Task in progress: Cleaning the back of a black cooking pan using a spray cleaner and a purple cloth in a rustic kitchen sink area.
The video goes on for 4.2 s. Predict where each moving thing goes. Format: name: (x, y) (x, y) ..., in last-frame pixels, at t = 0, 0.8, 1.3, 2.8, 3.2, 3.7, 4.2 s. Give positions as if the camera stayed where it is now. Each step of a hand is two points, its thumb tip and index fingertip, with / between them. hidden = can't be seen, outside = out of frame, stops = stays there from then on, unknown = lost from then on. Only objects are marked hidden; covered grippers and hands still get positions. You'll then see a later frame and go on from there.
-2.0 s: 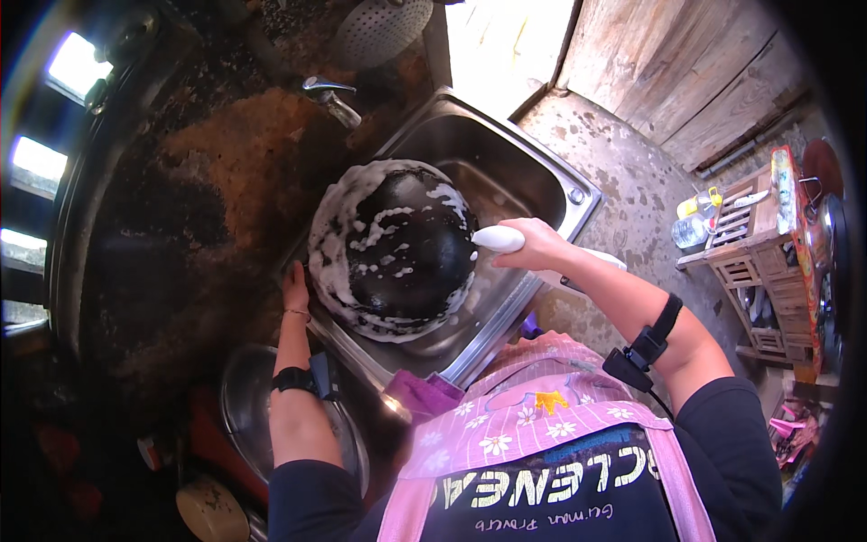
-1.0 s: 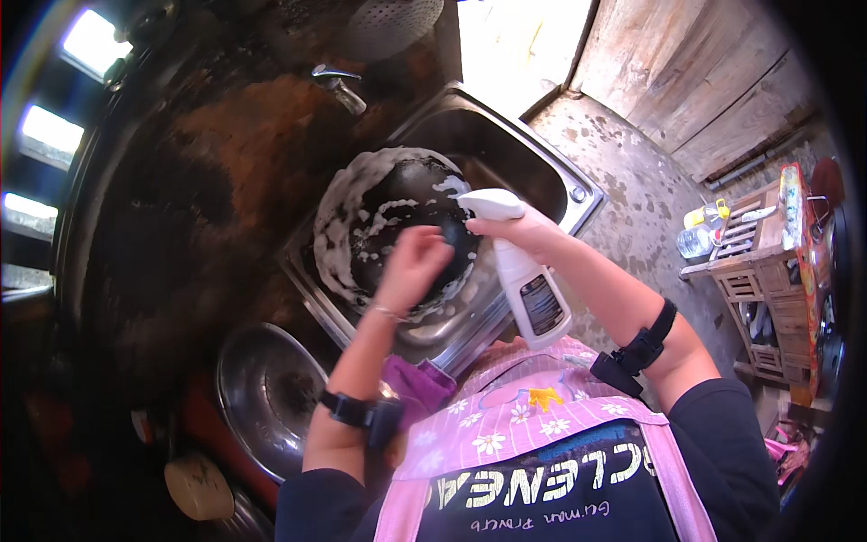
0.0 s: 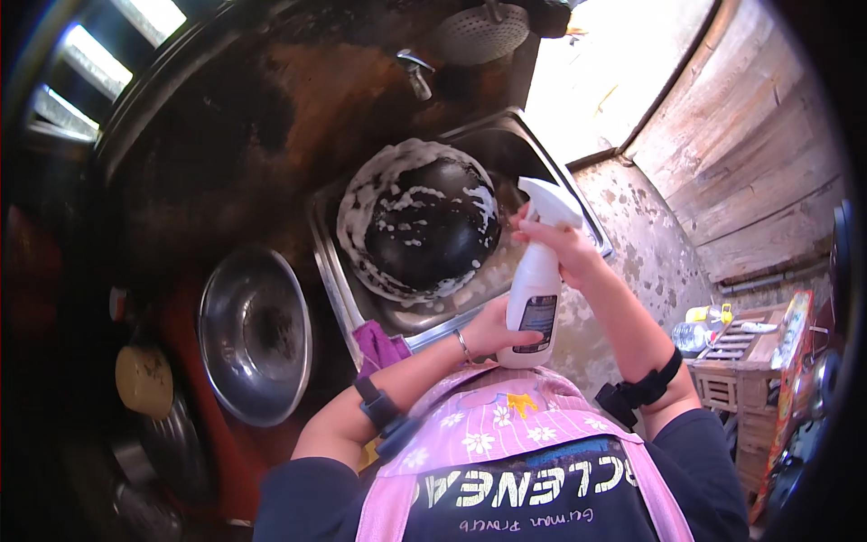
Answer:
white spray bottle: (538, 275) (551, 303) (557, 300) (549, 269) (551, 261) (539, 240) (534, 234)
left hand: (538, 339)/(545, 312) (529, 360)/(522, 343) (421, 337)/(424, 333) (388, 342)/(389, 341) stops
right hand: (524, 228)/(521, 216) (516, 277)/(519, 267) (519, 280)/(516, 262) (507, 236)/(508, 227) (508, 226)/(511, 222) (496, 224)/(494, 210) (491, 223)/(492, 206)

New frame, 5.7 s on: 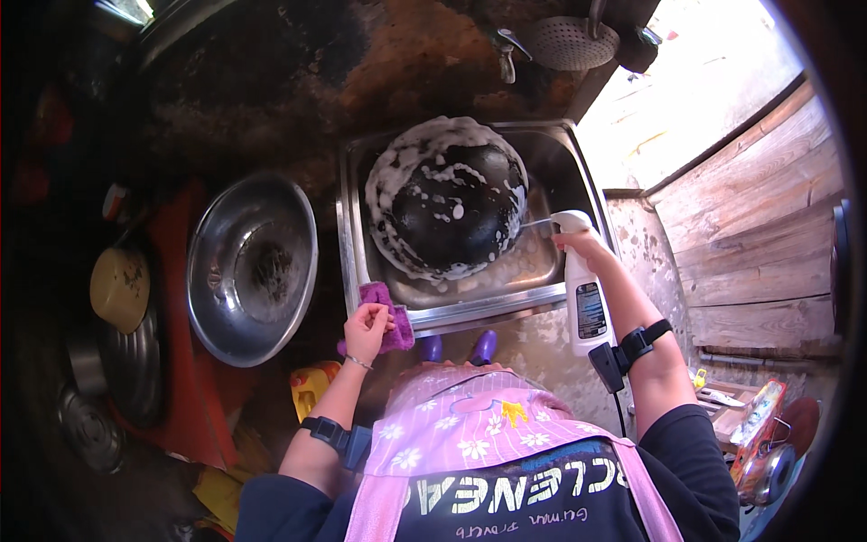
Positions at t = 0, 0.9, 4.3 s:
white spray bottle: (584, 286) (578, 293) (561, 306)
right hand: (552, 240)/(556, 228) (553, 248)/(554, 241) (523, 274)/(528, 263)

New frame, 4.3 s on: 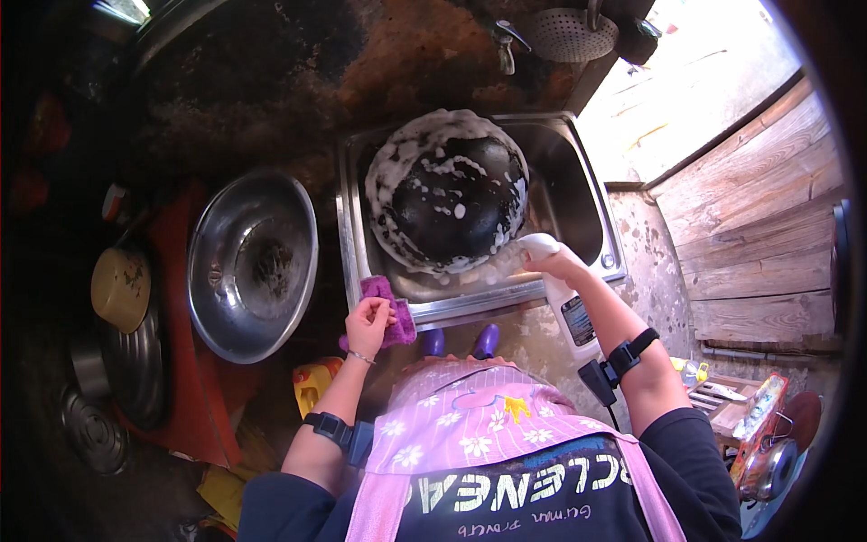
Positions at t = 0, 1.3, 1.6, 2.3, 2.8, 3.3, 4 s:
white spray bottle: (564, 299) (553, 303) (532, 295) (508, 280) (556, 222) (520, 204) (574, 243)
right hand: (525, 267)/(530, 255) (511, 278)/(515, 261) (489, 287)/(492, 269) (462, 274)/(463, 253) (506, 188)/(512, 174) (463, 179)/(467, 157) (528, 218)/(529, 199)

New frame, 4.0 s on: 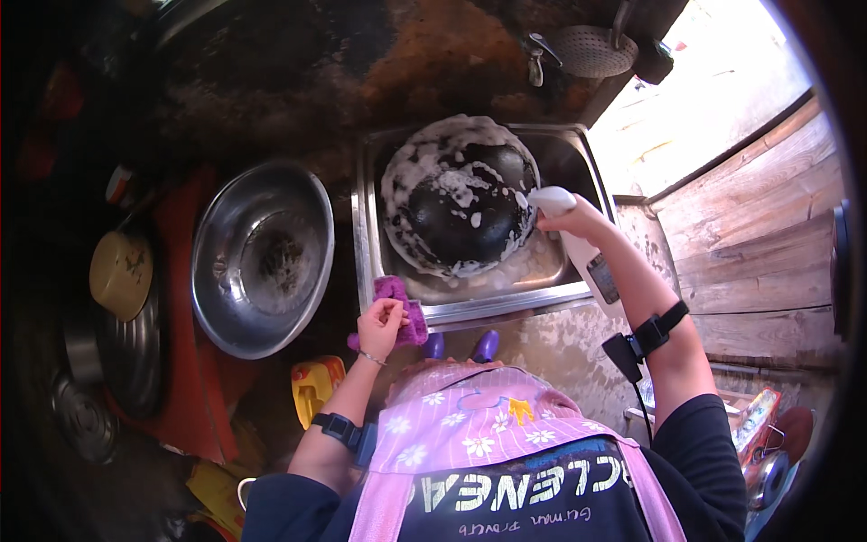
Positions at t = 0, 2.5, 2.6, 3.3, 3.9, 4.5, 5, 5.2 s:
white spray bottle: (583, 252) (595, 272) (594, 270) (594, 268) (602, 255) (605, 271) (593, 287) (595, 283)
right hand: (540, 226)/(541, 207) (560, 236)/(562, 220) (560, 236)/(562, 221) (560, 232)/(564, 218) (567, 214)/(571, 201) (589, 225)/(591, 213) (567, 240)/(569, 233) (559, 238)/(560, 227)

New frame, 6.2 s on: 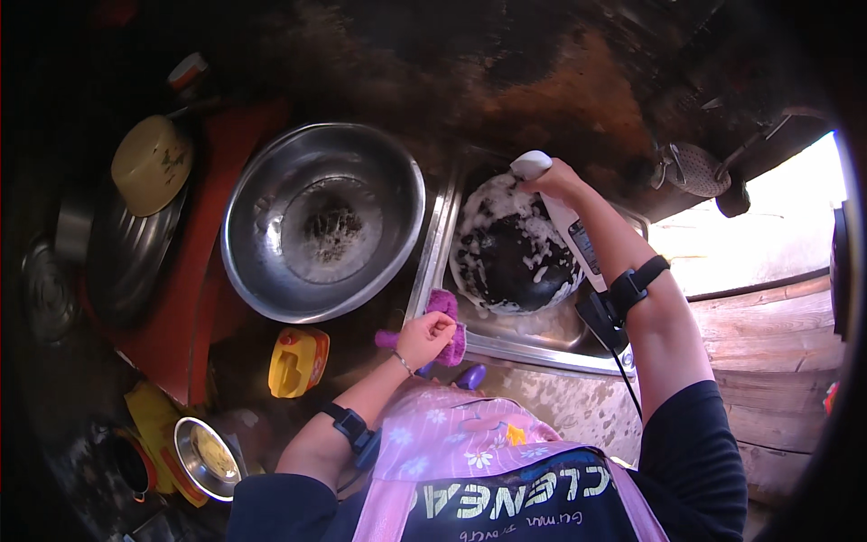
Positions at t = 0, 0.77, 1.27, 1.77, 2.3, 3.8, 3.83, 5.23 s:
white spray bottle: (566, 222) (555, 213) (538, 221) (530, 222) (525, 220) (536, 203) (536, 203) (625, 300)
right hand: (518, 187)/(529, 173) (510, 183)/(522, 169) (496, 193)/(502, 178) (487, 198)/(500, 183) (485, 199)/(498, 186) (503, 188)/(514, 172) (502, 187)/(513, 172) (650, 267)/(650, 244)

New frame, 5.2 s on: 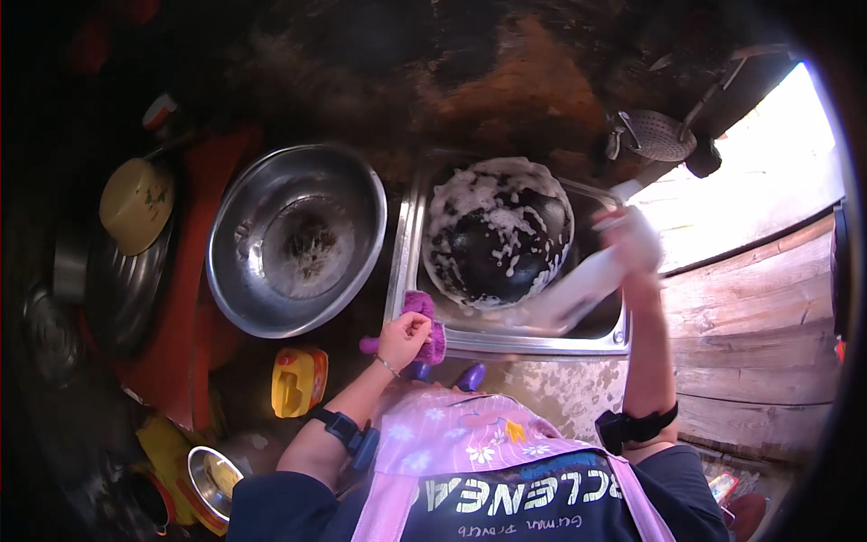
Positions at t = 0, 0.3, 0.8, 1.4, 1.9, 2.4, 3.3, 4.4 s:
white spray bottle: (593, 275) (604, 291) (588, 305) (595, 300) (558, 276) stops
right hand: (613, 238)/(612, 215) (595, 265)/(594, 237) (617, 243)/(603, 231) (570, 267)/(572, 241) (518, 248)/(522, 234) (518, 239)/(524, 226) (509, 236)/(515, 225) (517, 246)/(525, 232)

